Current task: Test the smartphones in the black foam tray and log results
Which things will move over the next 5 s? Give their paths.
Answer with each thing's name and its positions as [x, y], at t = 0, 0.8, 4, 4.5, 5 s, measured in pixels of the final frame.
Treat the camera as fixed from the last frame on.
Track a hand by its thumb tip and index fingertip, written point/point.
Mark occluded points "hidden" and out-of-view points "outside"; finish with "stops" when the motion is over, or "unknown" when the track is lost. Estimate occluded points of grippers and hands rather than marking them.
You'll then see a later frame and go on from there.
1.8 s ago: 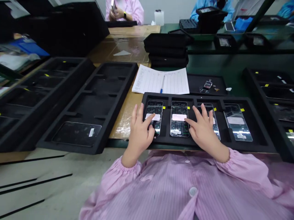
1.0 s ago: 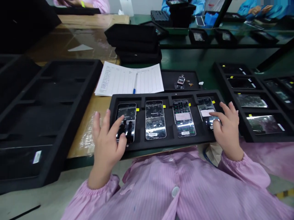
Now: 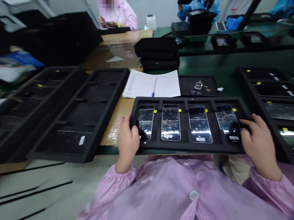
black foam tray of phones: [186, 124] [185, 125] [21, 80] stops
black foam tray of phones: [276, 103] [276, 103] [276, 103] [290, 105] [275, 105]
smartphone with yellow tag: [288, 139] [288, 139] [288, 139] outside [271, 121]
smartphone with yellow tag: [280, 111] [280, 111] [280, 111] [282, 109] [265, 99]
smartphone with yellow tag: [272, 90] [272, 90] [272, 90] [272, 88] [265, 84]
left hand: [133, 126]/[131, 113] [129, 124]/[123, 111] unknown

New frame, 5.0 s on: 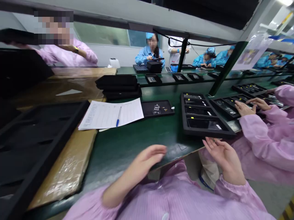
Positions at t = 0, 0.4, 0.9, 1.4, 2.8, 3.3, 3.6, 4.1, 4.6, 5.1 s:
black foam tray of phones: [201, 114] [194, 114] [167, 142] [158, 142] [152, 144] stops
smartphone with yellow tag: [204, 124] [194, 124] [129, 151] [111, 151] [108, 151] stops
smartphone with yellow tag: [199, 111] [193, 111] [160, 141] [145, 143] [139, 146] stops
smartphone with yellow tag: [196, 103] [192, 103] [181, 135] [171, 137] [164, 140] stops
left hand: [166, 153]/[166, 148] [192, 127]/[191, 127] [109, 146]/[109, 145] unknown
right hand: [217, 144]/[217, 138] [207, 145]/[205, 139] [216, 134]/[217, 129] [197, 135]/[201, 130] [191, 128]/[186, 127] [186, 129]/[182, 125] [164, 143]/[165, 133] [166, 139]/[165, 135] [170, 140]/[167, 136] [170, 140]/[166, 136]

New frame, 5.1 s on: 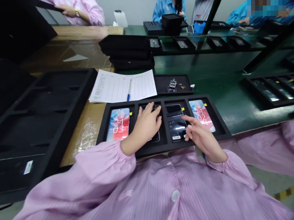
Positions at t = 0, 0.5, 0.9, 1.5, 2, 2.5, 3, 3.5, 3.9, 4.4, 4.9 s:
left hand: [157, 117]/[159, 109] [144, 144]/[147, 133] [122, 124]/[122, 113] [111, 134]/[105, 123] [105, 120]/[94, 109] [110, 132]/[116, 121] [129, 123]/[136, 115] [148, 124]/[154, 113] [139, 118]/[143, 107] [108, 124]/[110, 115] [106, 127]/[107, 118]
right hand: [187, 125]/[182, 119] [185, 141]/[183, 127] [198, 114]/[203, 104] [217, 115]/[219, 109] [216, 117]/[219, 112] [215, 120]/[219, 111] [201, 119]/[198, 108] [198, 115]/[191, 108] [212, 118]/[204, 109] [207, 111]/[203, 104] [205, 115]/[200, 105]

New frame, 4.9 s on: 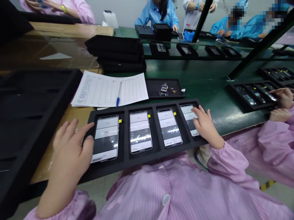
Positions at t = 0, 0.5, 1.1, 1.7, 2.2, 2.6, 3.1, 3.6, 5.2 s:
left hand: [91, 134]/[94, 124] [95, 131]/[99, 123] [102, 138]/[106, 126] [103, 155]/[109, 142] [117, 129]/[124, 118] [133, 127]/[138, 118] [136, 137]/[140, 127] [126, 146]/[132, 129] [131, 156]/[136, 143]
right hand: [196, 119]/[191, 109] [200, 123]/[193, 119] [190, 128]/[182, 123] [171, 123]/[166, 118] [175, 132]/[168, 127] [175, 136]/[169, 131] [176, 135]/[171, 128] [181, 131]/[177, 122] [175, 141]/[167, 137]

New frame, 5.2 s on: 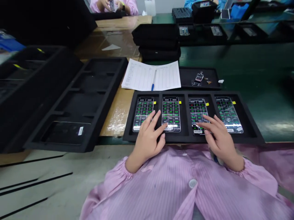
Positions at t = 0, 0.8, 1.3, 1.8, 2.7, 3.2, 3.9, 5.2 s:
smartphone with yellow tag: [143, 114] [143, 114] [143, 114] [144, 115] [140, 114] [168, 104] [166, 101] [136, 116]
small SIM card tray: hidden hidden hidden hidden [217, 75] [186, 120] hidden hidden
left hand: [162, 134]/[167, 125] [127, 125]/[130, 111] [133, 130]/[138, 122] [143, 98]/[145, 98] [142, 113]/[141, 104] [163, 99]/[165, 97] [164, 99]/[155, 88] [141, 108]/[134, 98]
right hand: [205, 131]/[197, 126] [233, 128]/[225, 123] unknown

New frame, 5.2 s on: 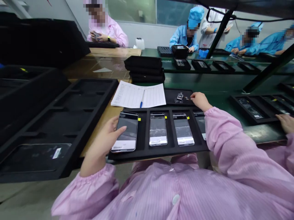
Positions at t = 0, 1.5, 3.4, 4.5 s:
smartphone with yellow tag: [125, 132] [138, 128] stops
smartphone with yellow tag: [158, 129] [161, 128] [165, 126] [165, 126]
smartphone with yellow tag: [183, 129] [183, 129] [186, 129] [195, 123]
left hand: [130, 124]/[124, 116] [164, 125]/[163, 117] [181, 119]/[180, 115] [190, 122]/[185, 115]
right hand: [183, 98]/[184, 96] [181, 134]/[182, 138] [178, 95]/[178, 94] [200, 115]/[197, 115]

